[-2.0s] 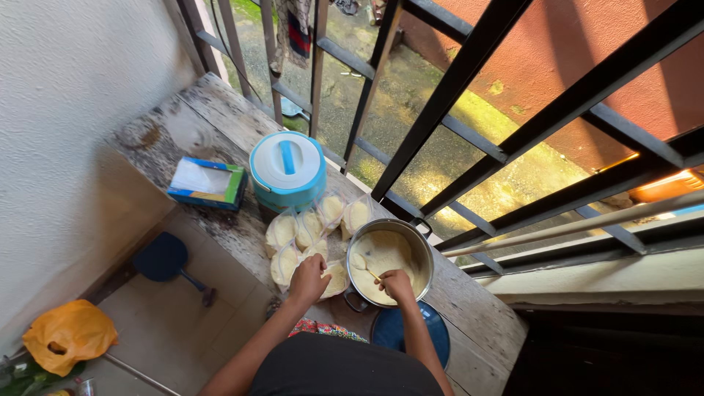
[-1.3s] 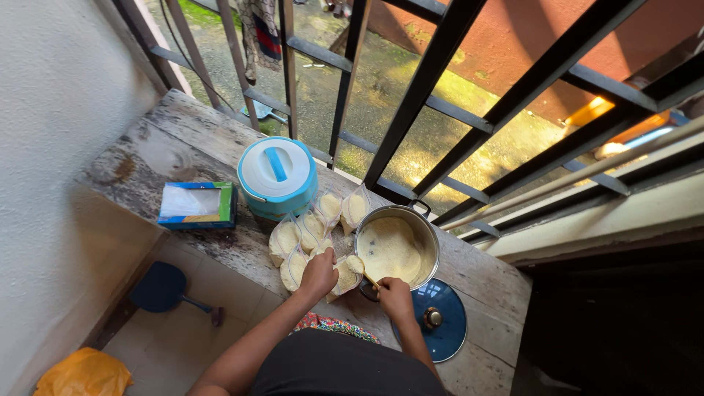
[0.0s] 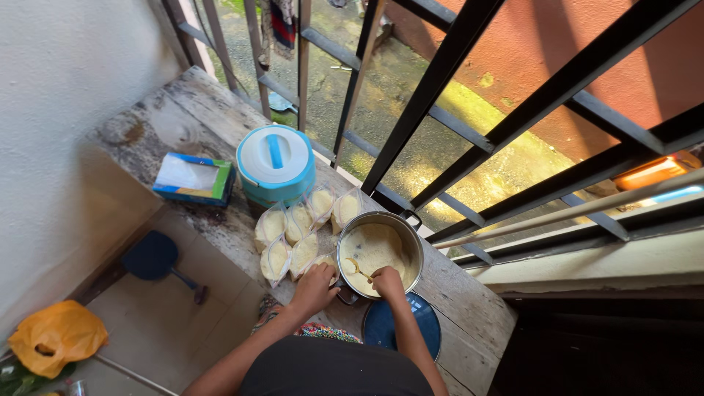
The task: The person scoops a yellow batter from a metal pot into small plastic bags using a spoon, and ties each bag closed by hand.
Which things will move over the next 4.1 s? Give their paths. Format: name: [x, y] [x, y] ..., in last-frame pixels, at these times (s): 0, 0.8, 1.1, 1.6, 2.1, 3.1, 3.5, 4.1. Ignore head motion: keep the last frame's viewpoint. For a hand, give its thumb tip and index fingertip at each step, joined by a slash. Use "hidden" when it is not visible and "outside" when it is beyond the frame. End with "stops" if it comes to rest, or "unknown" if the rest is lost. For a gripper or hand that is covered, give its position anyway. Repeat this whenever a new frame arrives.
gold metal spoon: [361, 273] [326, 271] [316, 277] [361, 255] [356, 265] [339, 272] [325, 279] [345, 264]
left hand: [338, 290]/[333, 278] [292, 289]/[290, 290] [287, 289]/[286, 289] [328, 279]/[332, 266] [341, 285]/[337, 272] [296, 268]/[297, 261] [290, 266]/[296, 261] [299, 269]/[299, 268]
right hand: [375, 283]/[369, 280] [345, 283]/[342, 281] [333, 286]/[330, 279] [371, 265]/[369, 260] [364, 273]/[359, 269] [357, 285]/[350, 282] [339, 287]/[336, 287] [363, 283]/[358, 276]

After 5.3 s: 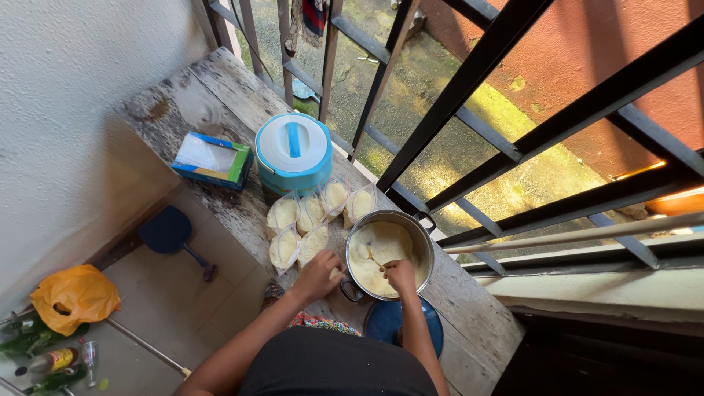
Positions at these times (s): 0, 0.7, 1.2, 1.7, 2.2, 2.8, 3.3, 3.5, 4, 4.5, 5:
gold metal spoon: [374, 261] [339, 248] [322, 246] [376, 256] [368, 269] [364, 255] [322, 245] [328, 241] [311, 226] [329, 217] [378, 239]
left hand: [343, 278]/[338, 271] [298, 236]/[296, 227] [300, 234]/[297, 226] [342, 269]/[338, 260] [350, 279]/[348, 275] [307, 243]/[295, 234] [298, 232]/[295, 233] [301, 235]/[295, 231] [304, 239]/[296, 238] [317, 229]/[310, 229] [335, 246]/[330, 242]
right hand: [389, 270]/[380, 268] [359, 265]/[350, 261] [339, 263]/[334, 259] [393, 268]/[386, 263] [387, 277]/[380, 273] [382, 267]/[375, 266] [337, 256]/[333, 254] [341, 257]/[340, 251] [316, 242]/[324, 242] [333, 237]/[337, 239] [384, 253]/[383, 251]

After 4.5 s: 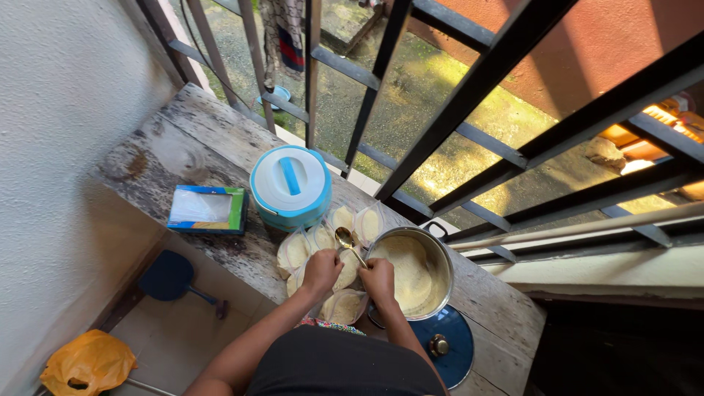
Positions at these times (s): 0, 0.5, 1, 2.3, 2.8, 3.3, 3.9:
gold metal spoon: [352, 247] [404, 257] [390, 271] [355, 276] [405, 267] [389, 283] [393, 272]
left hand: [343, 263]/[336, 264] [366, 279]/[361, 275] [384, 298]/[382, 288] [334, 265]/[330, 266] [358, 277]/[349, 273] [379, 296]/[373, 292] [328, 280]/[325, 276]
right hand: [361, 267]/[365, 268] [413, 270]/[411, 268] [404, 283]/[398, 276] [374, 293]/[366, 284] [418, 282]/[414, 274] [400, 293]/[394, 288] [412, 289]/[401, 284]

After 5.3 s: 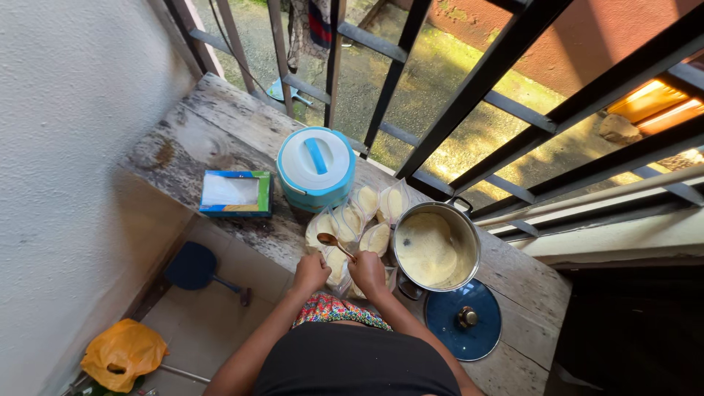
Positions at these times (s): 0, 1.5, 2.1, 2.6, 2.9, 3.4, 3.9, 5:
gold metal spoon: [337, 245] [423, 266] [412, 251] [366, 268] [372, 256] [428, 248] [414, 263] [361, 235]
left hand: [326, 268]/[323, 268] [412, 293]/[404, 286] [342, 274]/[331, 273] [338, 274]/[330, 275] [339, 278]/[329, 278] [400, 281]/[389, 272] [416, 291]/[406, 283] [316, 236]/[311, 239]
right hand: [350, 260]/[354, 260] [434, 268]/[431, 267] [432, 258]/[427, 256] [379, 269]/[375, 264] [392, 265]/[386, 260] [443, 257]/[437, 250] [429, 271]/[421, 263] [378, 240]/[372, 235]

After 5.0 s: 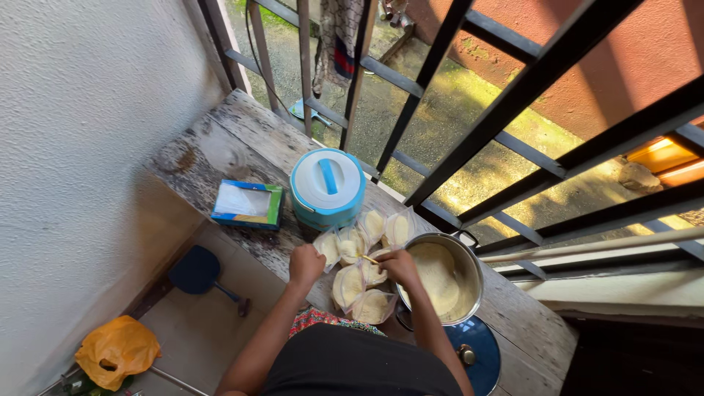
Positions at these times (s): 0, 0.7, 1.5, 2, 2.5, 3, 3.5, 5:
gold metal spoon: [365, 257] [364, 258] [428, 275] [417, 280] [411, 269] [368, 249] [382, 249] [410, 257]
left hand: [321, 255]/[316, 257] [337, 255]/[334, 256] [401, 302]/[396, 291] [392, 287]/[386, 280] [355, 251]/[340, 258] [345, 253]/[343, 259] [349, 252]/[345, 254] [372, 258]/[368, 242]
right hand: [381, 265]/[376, 259] [388, 270]/[382, 268] [439, 293]/[434, 282] [429, 293]/[419, 286] [429, 287]/[418, 278] [376, 261]/[372, 253] [401, 268]/[393, 259] [429, 273]/[418, 268]

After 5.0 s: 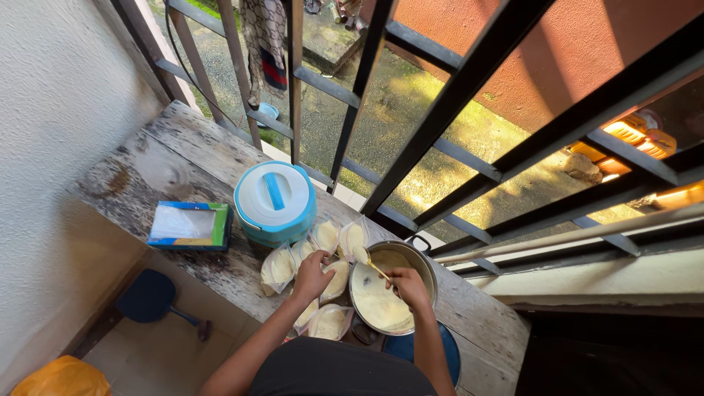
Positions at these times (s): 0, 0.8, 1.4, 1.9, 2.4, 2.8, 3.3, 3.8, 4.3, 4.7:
gold metal spoon: [373, 266] [354, 235] [388, 288] [382, 299] [380, 272] [373, 245] [387, 254] [386, 299] [384, 302] [385, 280]
left hand: [333, 271]/[328, 255] [335, 268]/[331, 254] [365, 309]/[359, 295] [357, 311]/[356, 297] [351, 282]/[348, 262] [351, 270]/[348, 249] [351, 278]/[348, 270] [361, 315]/[357, 305] [360, 316]/[356, 305] [355, 284]/[351, 270]
right hand: [392, 281]/[382, 276] [367, 253]/[365, 246] [402, 297]/[399, 295] [395, 304]/[390, 303] [397, 282]/[392, 282] [383, 253]/[384, 250] [400, 267]/[398, 263] [404, 301]/[399, 299] [402, 307]/[395, 304] [406, 286]/[401, 285]

